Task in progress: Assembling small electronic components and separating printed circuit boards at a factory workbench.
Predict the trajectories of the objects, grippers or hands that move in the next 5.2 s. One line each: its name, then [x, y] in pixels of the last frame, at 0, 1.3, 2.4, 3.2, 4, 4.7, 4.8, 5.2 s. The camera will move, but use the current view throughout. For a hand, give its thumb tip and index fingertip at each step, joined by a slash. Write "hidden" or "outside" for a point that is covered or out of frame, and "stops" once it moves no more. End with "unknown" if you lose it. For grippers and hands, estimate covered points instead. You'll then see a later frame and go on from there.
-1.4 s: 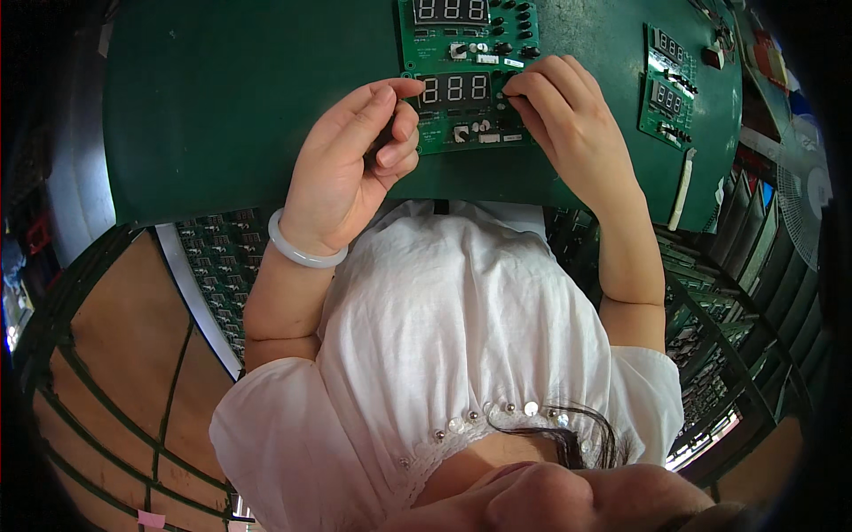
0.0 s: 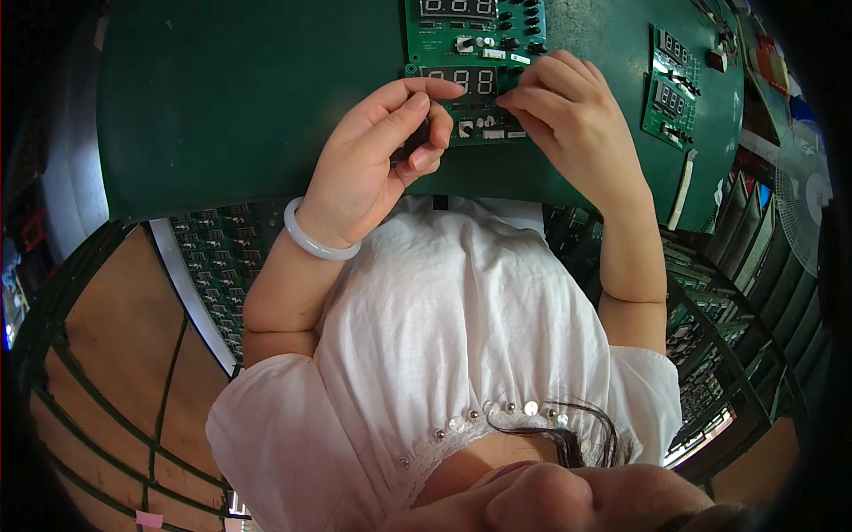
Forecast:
green circuit board with digit display: [475, 25] [475, 25] [491, 25] [502, 21] stops
green circuit board with digit display: [675, 60] [675, 60] [675, 60] [628, 41] [580, 48] [580, 48] [567, 45] [535, 55]
green circuit board with digit display: [670, 110] [670, 110] [670, 110] [670, 110] [604, 154] [567, 134] [563, 133] [538, 134]
handful of small black button caps: [415, 136] [458, 104] hidden hidden hidden hidden hidden hidden
left hand: [423, 97]/[459, 92] [462, 65]/[509, 83] [444, 142]/[468, 118] [545, 98]/[548, 93] [471, 74]/[472, 73] [502, 197]/[541, 178] [495, 193]/[535, 174] [474, 195]/[506, 169]
right hand: [531, 115]/[519, 102] [559, 110]/[564, 101] [533, 110]/[541, 114] [647, 55]/[671, 68] [572, 175]/[620, 100] [599, 60]/[634, 29] [576, 54]/[604, 19] [541, 68]/[566, 29]

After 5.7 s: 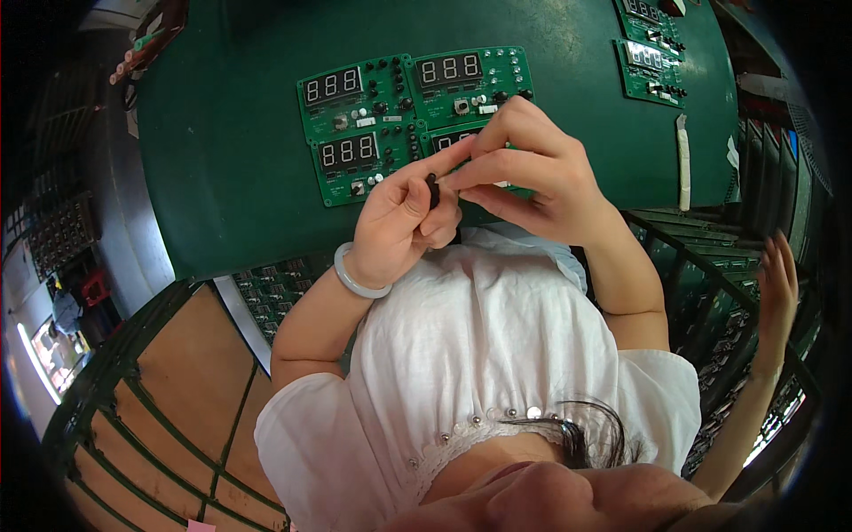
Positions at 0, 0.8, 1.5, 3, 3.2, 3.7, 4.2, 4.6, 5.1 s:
handful of small black button caps: [433, 190] [459, 154] [403, 99] [437, 70] [438, 69] [445, 72] [452, 76] [457, 74] [456, 69]
left hand: [414, 175]/[471, 145] [447, 121]/[488, 98] [399, 49]/[427, 80] [472, 80]/[467, 69] [473, 78]/[470, 67] [457, 86]/[473, 71] [454, 29]/[512, 54] [463, 45]/[502, 49] [465, 45]/[469, 56]
right hand: [474, 188]/[464, 177] [490, 166]/[488, 141] [516, 54]/[517, 47] [500, 60]/[499, 53] [498, 61]/[497, 53] [526, 28]/[524, 28] [505, 69]/[497, 50] [516, 51]/[518, 39] [522, 56]/[519, 44]

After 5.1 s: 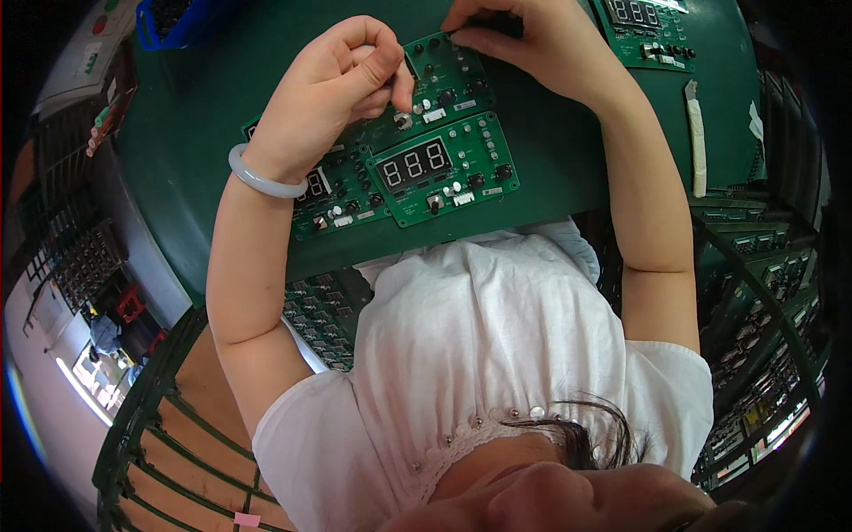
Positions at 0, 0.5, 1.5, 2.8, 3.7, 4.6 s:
handful of small black button caps: [397, 76] [395, 70] [412, 53] hidden [377, 83] [327, 105]
left hand: [397, 46]/[411, 54] [392, 42]/[412, 60] [409, 62]/[389, 37] [427, 85]/[441, 72] [438, 109]/outside [313, 75]/[344, 56]
right hand: [475, 39]/[469, 26] [471, 37]/[463, 29] [453, 65]/[452, 48] [475, 54]/[469, 48] [469, 57]/[450, 42] [479, 60]/[475, 52]

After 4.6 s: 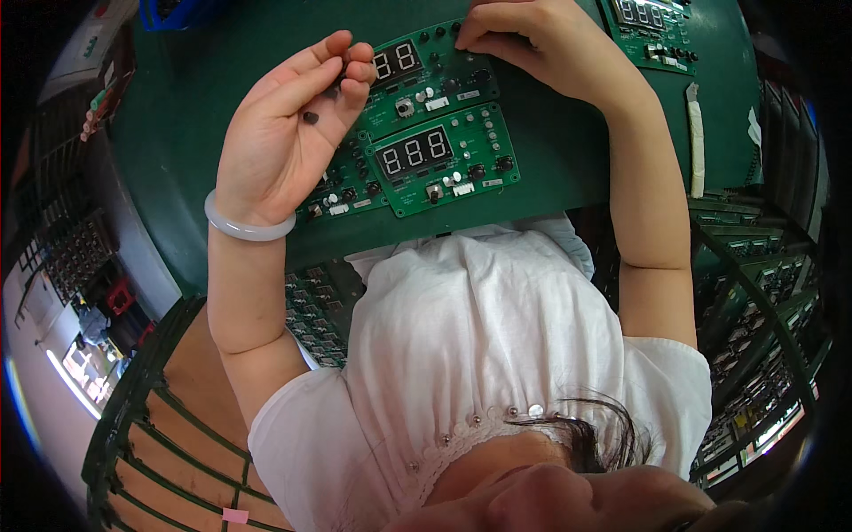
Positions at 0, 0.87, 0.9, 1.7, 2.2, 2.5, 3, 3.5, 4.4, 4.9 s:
handful of small black button caps: [329, 90] [422, 77] [431, 73] [317, 93] [307, 162] [330, 168] hidden hidden hidden hidden
left hand: [316, 59]/[350, 42] [397, 34]/[441, 16] [404, 30]/[447, 15] [297, 72]/[329, 51] [281, 140]/[298, 121] [316, 138]/[341, 122] [344, 136]/[383, 151] [365, 150]/[388, 159] [467, 242]/[460, 230] [418, 160]/[462, 165]
right hand: [485, 53]/[481, 44] [458, 51]/[454, 34] [469, 47]/[465, 30] [466, 52]/[456, 42] [450, 48]/[441, 42] [445, 48]/[431, 38] [494, 36]/[488, 29] [485, 41]/[481, 33] [479, 54]/[489, 47] [465, 179]/[458, 165]

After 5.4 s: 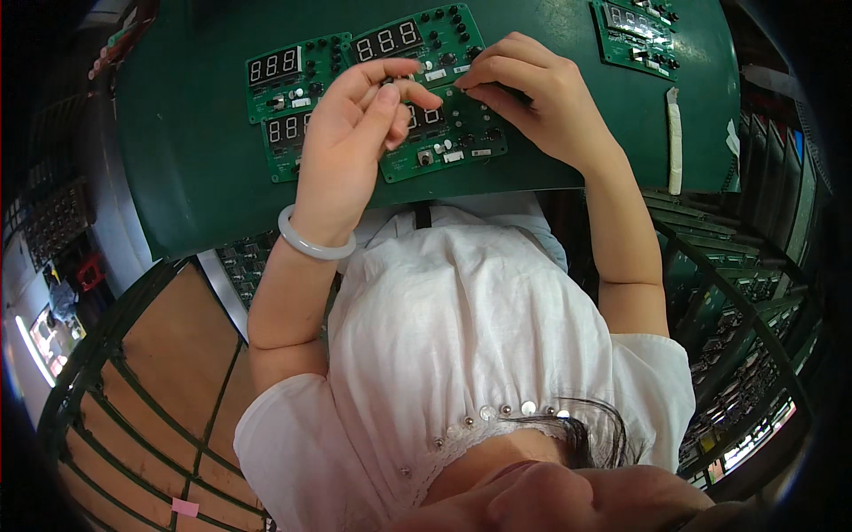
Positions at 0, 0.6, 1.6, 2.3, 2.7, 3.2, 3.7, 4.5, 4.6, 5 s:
left hand: [390, 84]/[413, 70] [436, 77]/[438, 86] [429, 84]/[437, 76] [432, 89]/[446, 79] [440, 93]/[454, 83] [428, 96]/[453, 79] [430, 97]/[442, 88] [439, 76]/[441, 68] [436, 97]/[418, 28] [436, 71]/[445, 58]
right hand: [482, 89]/[474, 78] [473, 96]/[467, 84] [503, 93]/[507, 86] [498, 86]/[492, 80] [496, 92]/[494, 84] [491, 89]/[490, 80] [489, 91]/[490, 80] [507, 85]/[501, 70] [495, 88]/[490, 66] [477, 89]/[480, 72]

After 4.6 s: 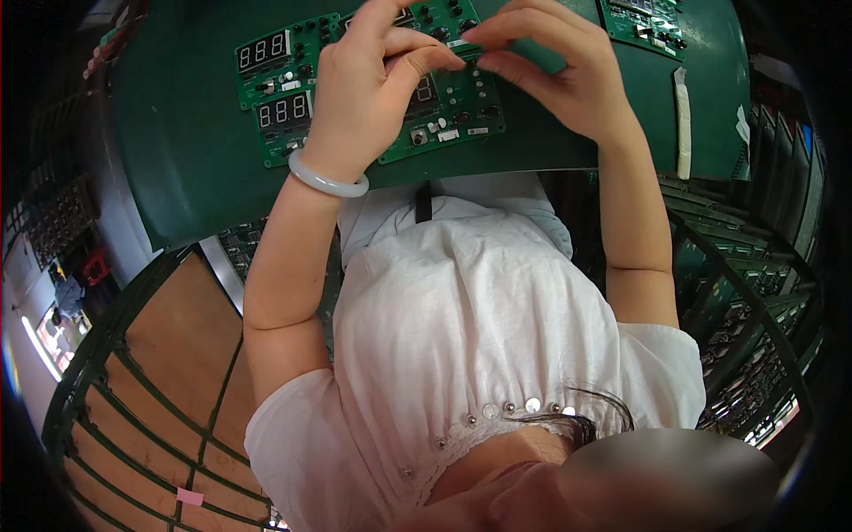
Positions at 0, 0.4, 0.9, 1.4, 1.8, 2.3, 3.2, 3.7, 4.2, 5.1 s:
handful of small black button caps: hidden hidden hidden [398, 67] [407, 66] hidden hidden hidden [394, 99] hidden
left hand: [433, 75]/[413, 6] [429, 47]/[441, 34] [423, 57]/[444, 33] [398, 45]/[419, 54] [394, 42]/[424, 66] [441, 54]/[443, 55] [448, 95]/[446, 86] [442, 93]/[446, 85] [446, 98]/[453, 82] [438, 97]/[443, 87]
right hand: [493, 64]/[487, 40] [472, 64]/[474, 46] [503, 71]/[500, 62] [496, 75]/[483, 65] [506, 73]/[482, 64] [462, 76]/[462, 54] [508, 96]/[494, 82] [508, 82]/[496, 73] unknown

